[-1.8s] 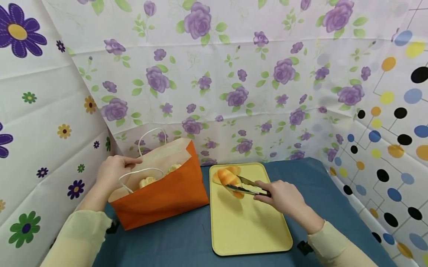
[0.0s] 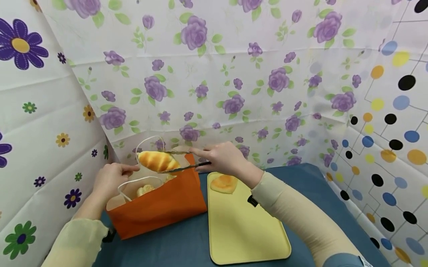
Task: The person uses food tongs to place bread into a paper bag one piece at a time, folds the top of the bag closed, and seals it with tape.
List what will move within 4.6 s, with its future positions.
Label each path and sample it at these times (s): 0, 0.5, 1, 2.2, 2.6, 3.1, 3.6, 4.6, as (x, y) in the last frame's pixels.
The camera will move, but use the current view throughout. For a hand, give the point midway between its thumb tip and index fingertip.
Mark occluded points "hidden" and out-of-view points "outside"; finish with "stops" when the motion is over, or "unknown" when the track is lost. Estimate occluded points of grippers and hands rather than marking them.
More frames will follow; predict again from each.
metal food tongs: (189, 160) (188, 166) (192, 163) (240, 163) (246, 167) (246, 175) (241, 177) (241, 179)
right hand: (192, 160) (194, 165) (199, 163) (239, 165) (246, 170) (246, 176) (243, 178) (243, 183)

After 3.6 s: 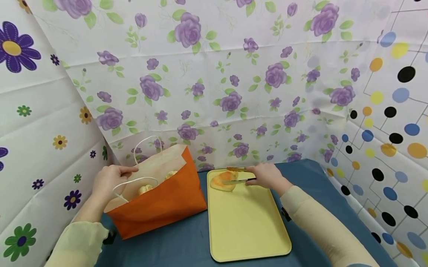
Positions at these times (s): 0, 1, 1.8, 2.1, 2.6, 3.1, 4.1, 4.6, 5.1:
metal food tongs: (241, 175) (240, 177) (242, 175) (241, 171) (238, 159) (219, 152) (183, 162) stops
triangular toast bread: (224, 181) (223, 181) (224, 178) (224, 172) (215, 158) (191, 150) (156, 166) stops
right hand: (242, 176) (243, 181) (244, 177) (245, 172) (242, 162) (225, 157) (192, 165) stops

